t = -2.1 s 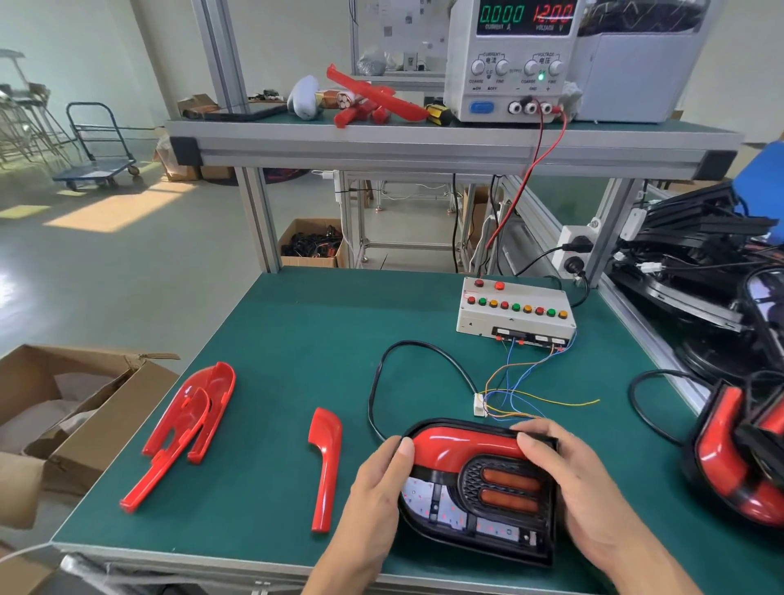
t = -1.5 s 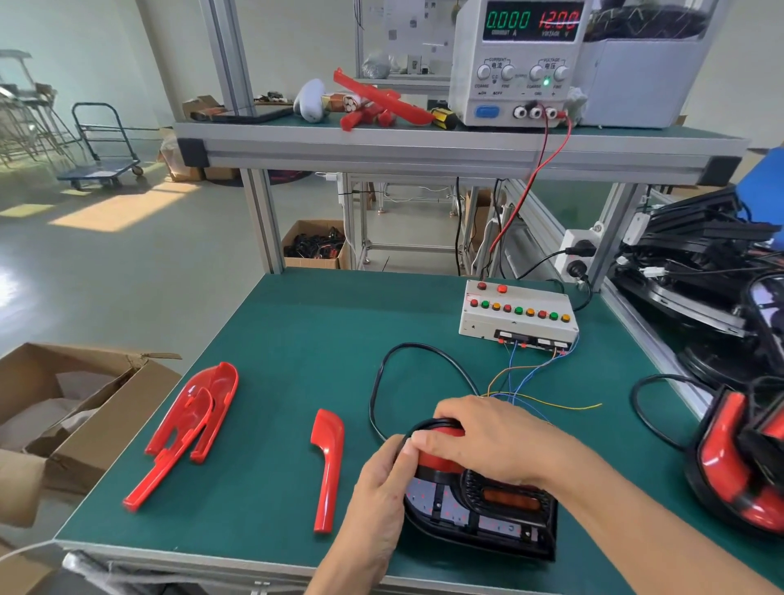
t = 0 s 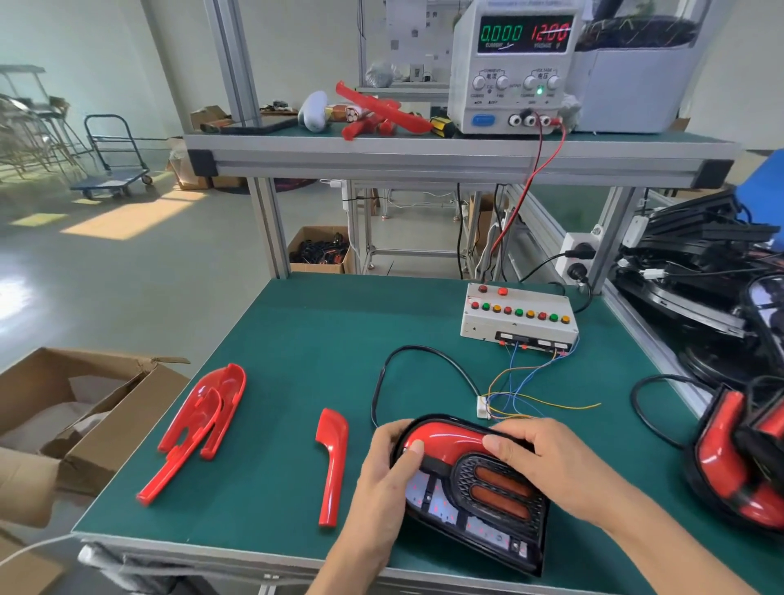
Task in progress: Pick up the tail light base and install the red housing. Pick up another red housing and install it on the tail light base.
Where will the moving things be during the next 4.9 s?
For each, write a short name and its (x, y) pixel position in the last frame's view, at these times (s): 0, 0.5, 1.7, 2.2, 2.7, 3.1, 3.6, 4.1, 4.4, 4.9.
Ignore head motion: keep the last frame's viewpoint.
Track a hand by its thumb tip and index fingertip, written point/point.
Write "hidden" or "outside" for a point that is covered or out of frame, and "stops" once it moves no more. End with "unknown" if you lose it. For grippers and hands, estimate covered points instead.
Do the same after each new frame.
black tail light base with cable: (473, 491) (483, 465) (479, 461) (485, 462) stops
red curved housing: (185, 439) (188, 424) (364, 421) (444, 439) (468, 442) (462, 439) (473, 429) (466, 441) stops
left hand: (424, 439)/(425, 425) (217, 437)/(218, 430) (373, 417)/(366, 429) (444, 425)/(439, 436) (471, 425)/(450, 448) (472, 421)/(450, 418) (481, 432)/(464, 398) (472, 434)/(457, 410) (478, 441)/(464, 413) (464, 426)/(460, 398)
right hand: (481, 436)/(478, 454) (505, 421)/(500, 459) (508, 422)/(508, 470) (530, 448)/(512, 463) (541, 457)/(515, 472) (538, 458)/(515, 476) (537, 457)/(513, 469) stops

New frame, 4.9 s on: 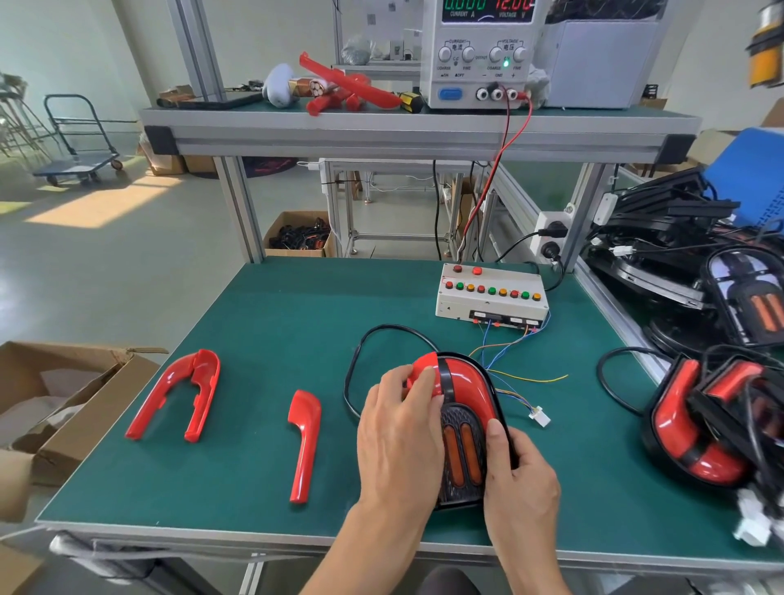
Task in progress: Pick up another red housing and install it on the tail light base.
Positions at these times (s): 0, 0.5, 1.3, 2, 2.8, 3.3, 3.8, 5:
black tail light base with cable: (457, 432) (457, 433) (446, 436) (432, 377) (420, 384) (418, 389) (420, 387) (434, 426)
red curved housing: (428, 417) (427, 418) (418, 436) (403, 388) (390, 401) (390, 406) (391, 405) (402, 429)
left hand: (432, 400)/(428, 373) (431, 409)/(425, 380) (423, 405)/(402, 369) (399, 373)/(372, 350) (389, 392)/(361, 364) (353, 371)/(375, 368) (362, 372)/(385, 369) (395, 376)/(401, 373)
right hand: (502, 427)/(478, 437) (500, 427)/(479, 434) (492, 421)/(478, 429) (428, 427)/(430, 430) (439, 432)/(427, 435) (442, 439)/(430, 432) (441, 446)/(428, 439) (410, 354)/(419, 332)

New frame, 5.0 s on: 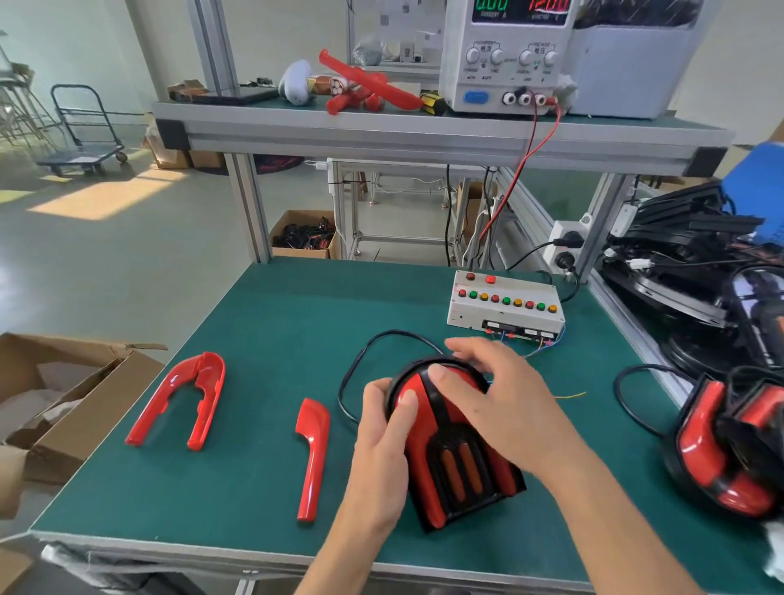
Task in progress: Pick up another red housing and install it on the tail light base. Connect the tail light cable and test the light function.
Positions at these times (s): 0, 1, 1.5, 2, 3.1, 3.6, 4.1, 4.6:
black tail light base with cable: (454, 447) (458, 452) (458, 447) (460, 439) (537, 476) (610, 502) (627, 471) (524, 432)
red curved housing: (420, 449) (426, 452) (423, 445) (426, 436) (505, 466) (581, 490) (593, 454) (507, 415)
left hand: (414, 392)/(418, 387) (431, 425)/(440, 417) (442, 448)/(437, 433) (434, 460)/(439, 444) (474, 446)/(484, 491) (465, 397)/(463, 381) (490, 447)/(492, 428) (462, 445)/(469, 423)
right hand: (431, 369)/(438, 345) (431, 399)/(434, 360) (431, 390)/(440, 362) (482, 387)/(465, 408) (565, 518)/(558, 504) (637, 525)/(661, 525) (652, 491)/(644, 511) (550, 448)/(533, 467)

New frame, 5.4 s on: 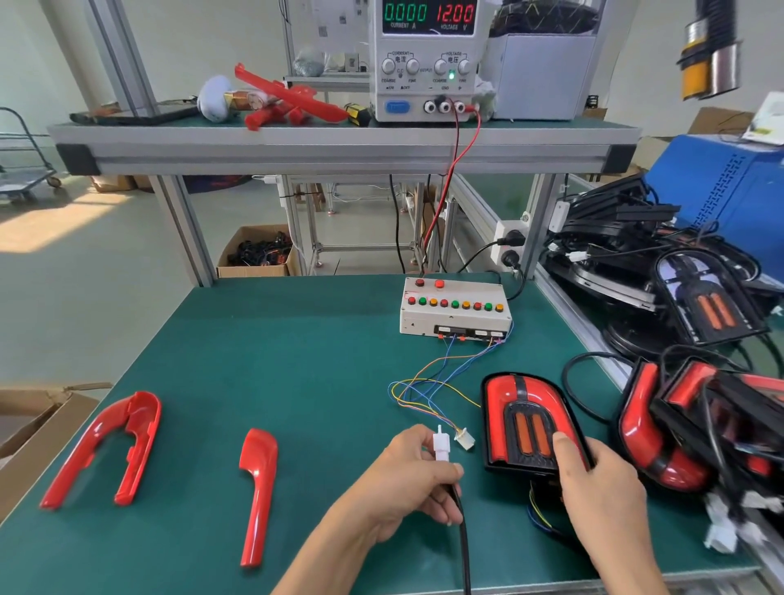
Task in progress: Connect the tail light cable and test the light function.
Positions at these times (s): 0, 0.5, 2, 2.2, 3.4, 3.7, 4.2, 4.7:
black tail light base with cable: (530, 426) (547, 429) (547, 429) (547, 429) (547, 429) (547, 429) (547, 429) (533, 423)
red curved housing: (497, 416) (514, 416) (514, 416) (514, 416) (514, 416) (514, 416) (514, 416) (501, 411)
white test connector with colored wires: (464, 438) (464, 438) (435, 415) (436, 418) (423, 413) (423, 411) (413, 422) (413, 422)
left hand: (456, 472)/(444, 458) (473, 470)/(460, 455) (445, 394)/(431, 411) (448, 401)/(426, 414) (431, 408)/(436, 417) (427, 405)/(438, 415) (383, 400)/(386, 404) (395, 326)/(396, 314)
right hand: (560, 431)/(550, 456) (446, 511)/(445, 483) (437, 457)/(449, 459) (436, 463)/(450, 467) (418, 423)/(421, 447) (419, 421)/(422, 437) (611, 485)/(623, 508) (563, 438)/(552, 478)

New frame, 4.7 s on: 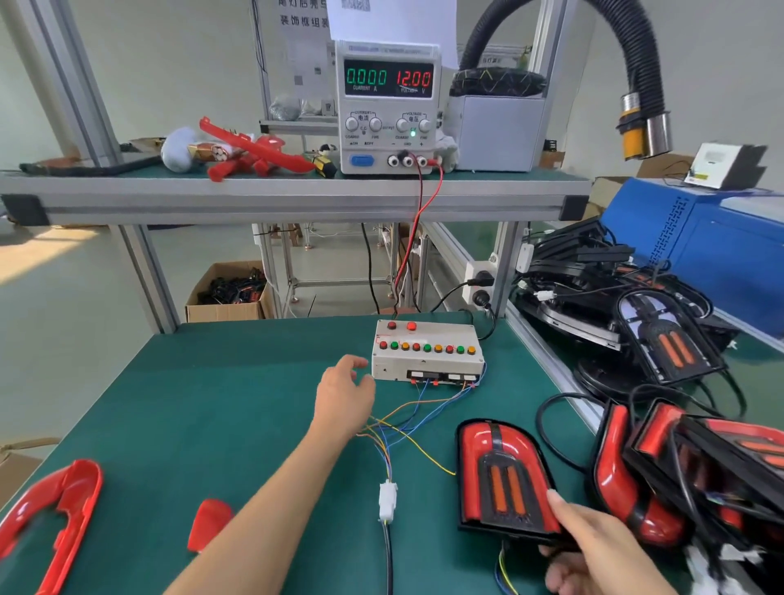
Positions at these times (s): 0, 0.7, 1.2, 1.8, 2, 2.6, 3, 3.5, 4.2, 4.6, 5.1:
black tail light base with cable: (506, 481) (501, 431) (502, 434) (502, 433) (503, 433) (504, 435) (504, 435) (503, 436) (504, 435) (502, 435) (492, 452)
red curved housing: (472, 471) (470, 420) (471, 421) (471, 422) (472, 422) (473, 423) (471, 423) (472, 424) (472, 424) (471, 424) (461, 444)
left hand: (365, 375)/(366, 361) (388, 376)/(386, 342) (378, 372)/(387, 341) (394, 365)/(404, 333) (394, 366)/(408, 338) (392, 367)/(407, 338) (400, 368)/(406, 337) (447, 381)/(460, 340) (457, 374)/(461, 343) (438, 369)/(455, 336) (373, 435)/(355, 465)
right hand: (539, 493)/(529, 539) (541, 473)/(524, 474) (542, 475)/(520, 471) (548, 470)/(524, 467) (548, 471)/(523, 468) (548, 472)/(523, 470) (548, 472)/(523, 471) (547, 471)/(523, 471) (547, 474)/(524, 473) (546, 472)/(522, 473) (536, 470)/(521, 486)

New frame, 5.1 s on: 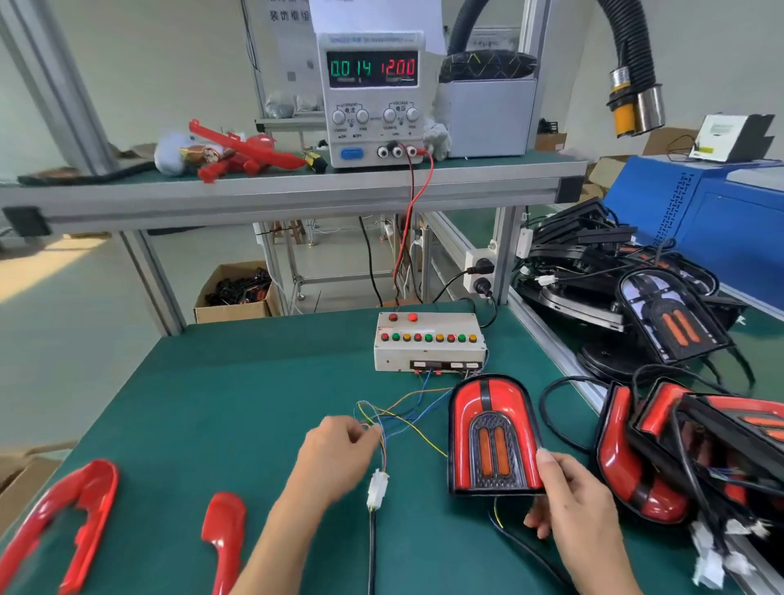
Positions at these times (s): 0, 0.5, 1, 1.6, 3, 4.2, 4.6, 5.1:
black tail light base with cable: (494, 438) (498, 441) (499, 441) (499, 441) (499, 441) (582, 430) outside outside
red curved housing: (463, 432) (467, 435) (465, 433) (465, 433) (465, 433) (530, 403) outside outside
white test connector with colored wires: (379, 482) (390, 468) (414, 462) (413, 447) hidden hidden (484, 501) hidden
left hand: (375, 426)/(358, 456) (404, 436)/(403, 466) (427, 438)/(415, 457) (412, 435)/(423, 455) (441, 465)/(447, 498) (543, 484)/(545, 461) outside outside
right hand: (537, 454)/(523, 470) (543, 454)/(558, 444) (382, 476)/(407, 502) (403, 450)/(405, 487) (557, 497)/(566, 481) (652, 486)/(632, 451) outside outside

